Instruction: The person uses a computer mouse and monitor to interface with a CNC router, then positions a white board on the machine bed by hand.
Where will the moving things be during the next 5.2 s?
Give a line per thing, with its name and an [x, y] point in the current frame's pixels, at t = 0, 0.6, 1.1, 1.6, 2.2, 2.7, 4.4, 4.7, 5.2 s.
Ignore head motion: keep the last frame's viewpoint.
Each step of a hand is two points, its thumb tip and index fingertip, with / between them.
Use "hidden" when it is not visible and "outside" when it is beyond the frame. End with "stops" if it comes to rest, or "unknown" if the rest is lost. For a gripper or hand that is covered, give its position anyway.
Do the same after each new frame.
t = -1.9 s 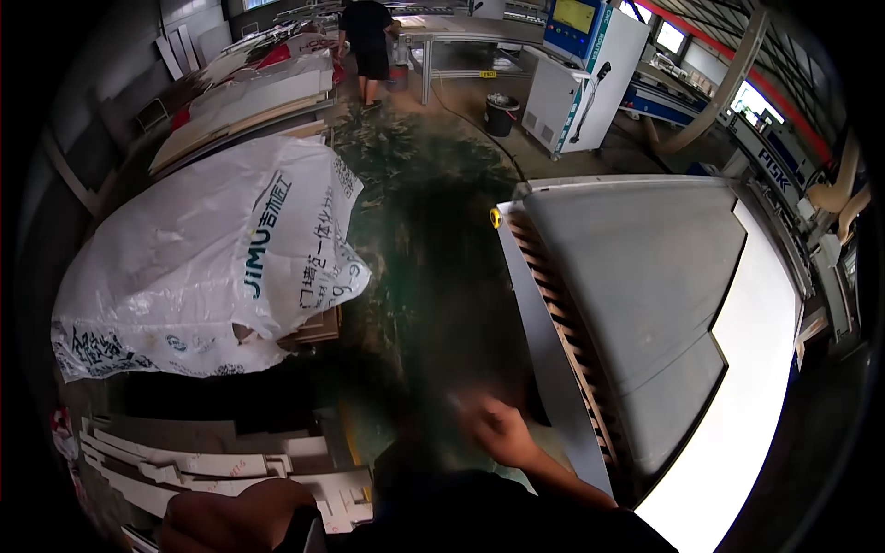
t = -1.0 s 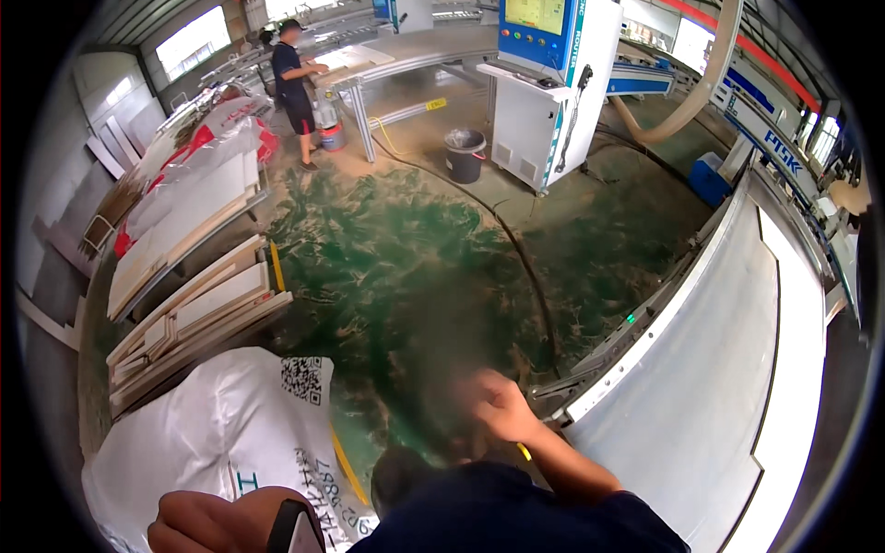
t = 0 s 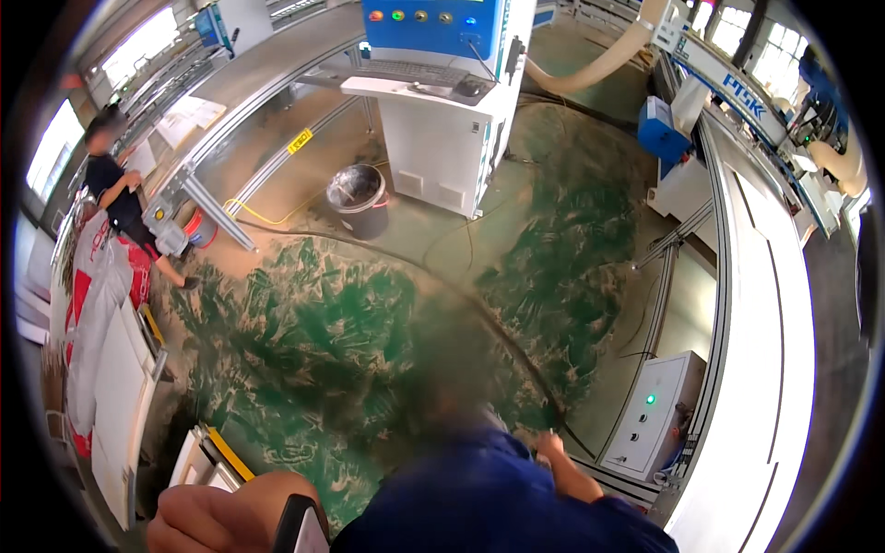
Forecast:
black computer mouse: [470, 87] [470, 87] [482, 83] [488, 72] [471, 68] [476, 81] [570, 40] hidden hidden
white cigarette: hidden [494, 218] [484, 108] hidden hidden hidden hidden hidden hidden
left hand: outside [261, 103]/[248, 103] [316, 46]/[306, 46] [385, 2]/[388, 4] outside [317, 20]/[309, 14] [527, 36]/[519, 11] [618, 95]/[631, 60] [676, 108]/[680, 85]
right hand: [536, 442]/[538, 437] [488, 233]/[491, 221] [472, 121]/[477, 112] [481, 123]/[489, 113] [479, 127]/[493, 109] [497, 134]/[507, 115] [510, 370]/[502, 372] [505, 372]/[501, 372] [535, 355]/[525, 355]

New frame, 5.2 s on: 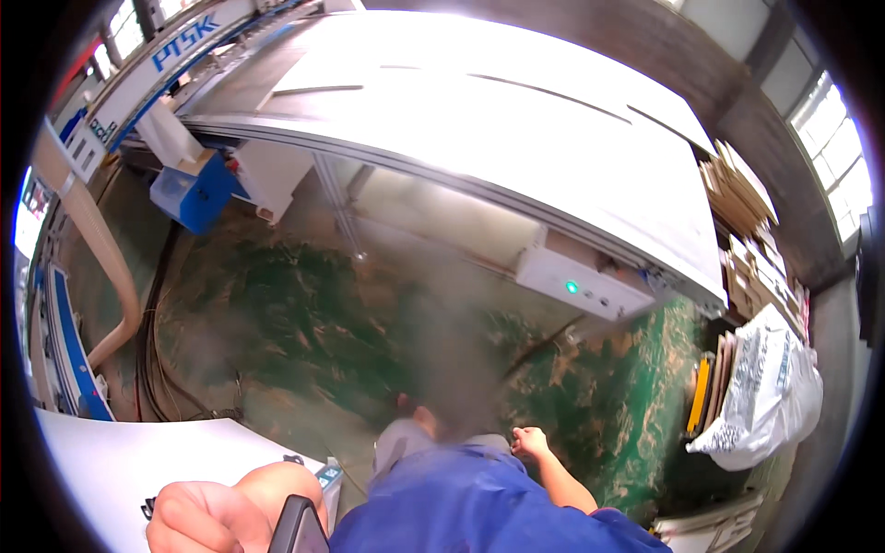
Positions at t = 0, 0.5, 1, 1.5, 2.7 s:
large white notched board: [519, 58] [519, 58] [519, 58] [519, 58] [364, 33]
left hand: [303, 524]/outside [178, 297]/[115, 287] [129, 180]/[116, 180] [127, 136]/[122, 129] [132, 127]/[120, 116]
right hand: [514, 428]/[513, 436] [431, 314]/[437, 323] [301, 164]/[295, 155] [283, 124]/[296, 123] [283, 135]/[292, 135]

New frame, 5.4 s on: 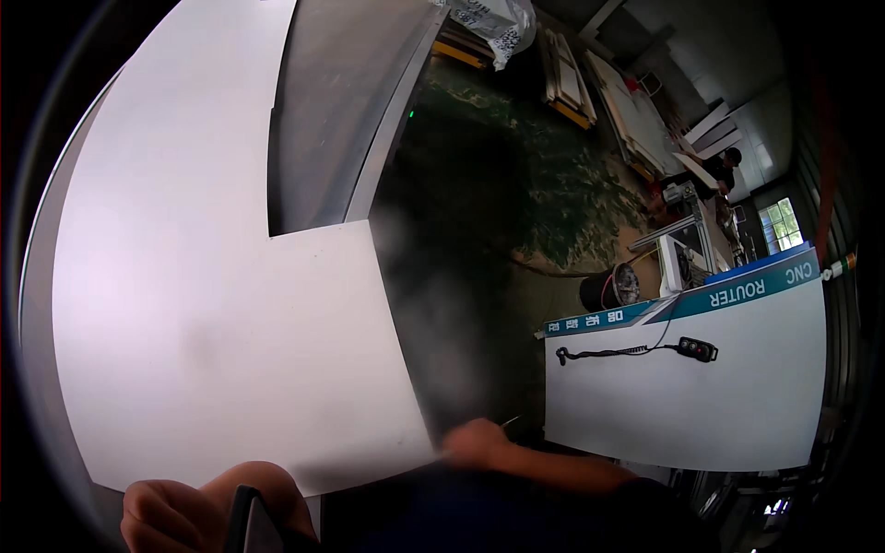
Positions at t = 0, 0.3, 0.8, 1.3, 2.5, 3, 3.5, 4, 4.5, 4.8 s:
large white notched board: [173, 249] [191, 212] [222, 192] [196, 212] [168, 201] [163, 213] [168, 224] [177, 232] [200, 226] [200, 226]
thin board offcut strip: hidden hidden [441, 462] [466, 457] hidden hidden hidden hidden hidden hidden
left hand: outside/[136, 516] outside/[92, 467] outside/[95, 484] unknown
right hand: [450, 454]/[461, 453] [447, 463]/[457, 459] [444, 465]/[452, 455] [520, 422]/[495, 427] [468, 461]/[469, 455] [455, 459]/[467, 458] [451, 460]/[466, 461] [431, 464]/[436, 462] [482, 439]/[482, 438] [499, 449]/[500, 447]

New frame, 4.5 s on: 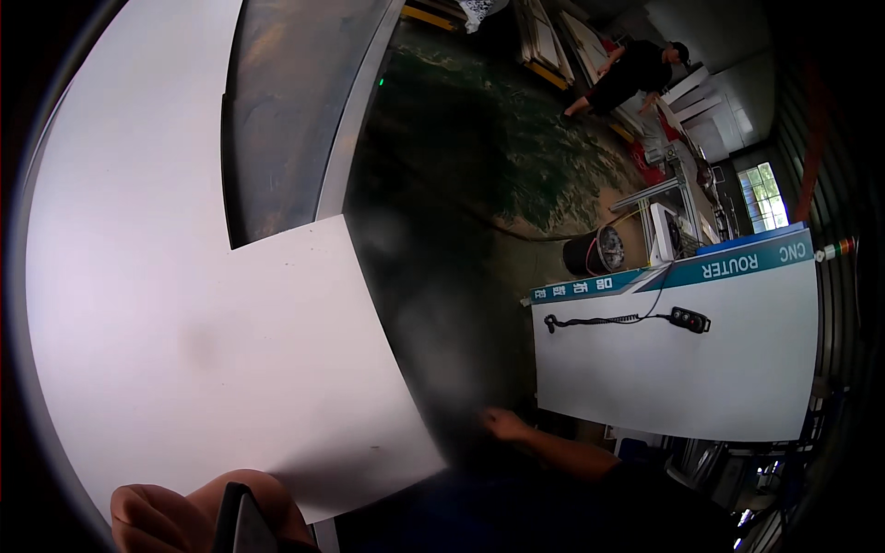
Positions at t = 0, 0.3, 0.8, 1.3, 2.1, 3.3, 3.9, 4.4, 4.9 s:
white cigarette: hidden hidden hidden hidden hidden hidden [564, 109] [539, 96] [512, 47]
thin board offcut strip: hidden hidden [522, 356] [522, 236] [578, 166] hidden hidden hidden hidden
left hand: [197, 540]/[201, 552] outside [719, 428]/[724, 396] [673, 220]/[676, 196] [658, 54]/[662, 54] [628, 7]/[633, 7] [650, 17]/[648, 8] [648, 10]/outside outside
right hand: [478, 420]/[478, 418] [497, 429]/[497, 426] [518, 366]/[516, 365] [529, 252]/[520, 246] [580, 168]/[579, 169] [564, 203]/[565, 204] [566, 107]/[563, 106] [543, 102]/[538, 101] [543, 100]/[541, 102]

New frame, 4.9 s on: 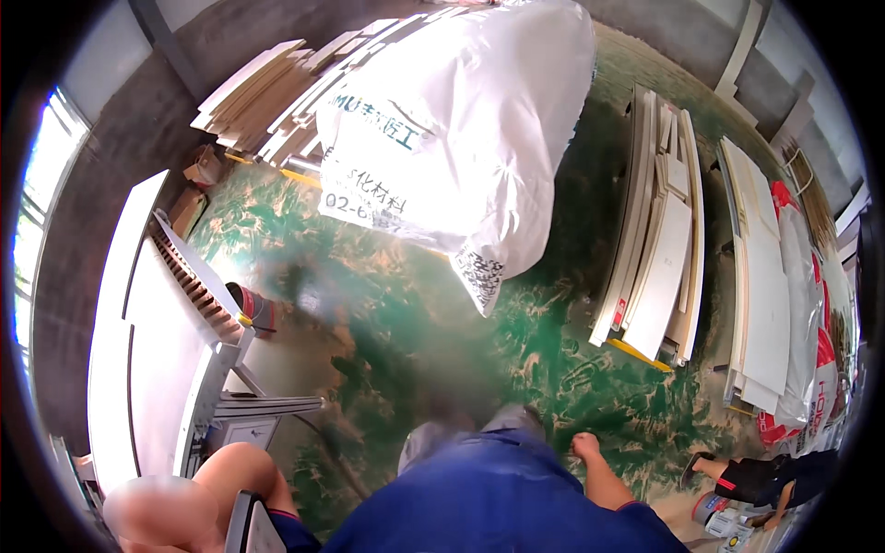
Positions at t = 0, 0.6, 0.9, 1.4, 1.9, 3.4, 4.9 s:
white cigarette: [517, 372] [441, 242] [403, 112] [434, 115] [328, 91] hidden [167, 166]
left hand: outside [108, 255]/[103, 185] [128, 158]/[127, 119] [108, 148]/[117, 148] [117, 154]/[128, 157] [119, 115]/[124, 123] [104, 127]/[103, 133]
right hand: [571, 442]/[569, 443] [437, 244]/[434, 231] [393, 137]/[397, 110] [422, 120]/[437, 108] [322, 95]/[327, 85] [191, 157]/[192, 162] [164, 171]/[167, 170]

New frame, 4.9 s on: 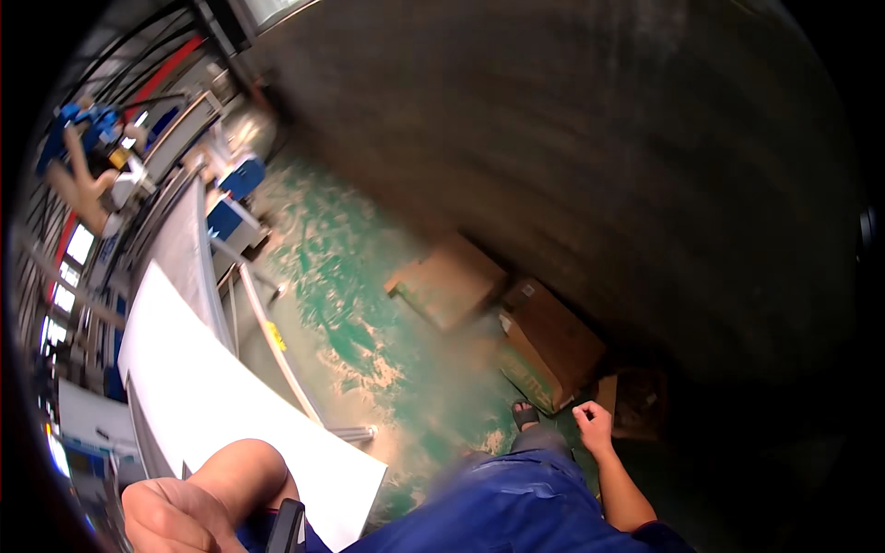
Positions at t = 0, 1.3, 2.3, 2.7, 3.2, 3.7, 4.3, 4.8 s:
large white notched board: [207, 401] [226, 451] [200, 457] [195, 459] [191, 489] [198, 508] [190, 520] [175, 513]
right hand: [576, 408]/[577, 413] [371, 423]/[391, 407] [373, 472]/[342, 444] [367, 472]/[343, 448] [368, 461]/[344, 447] stops

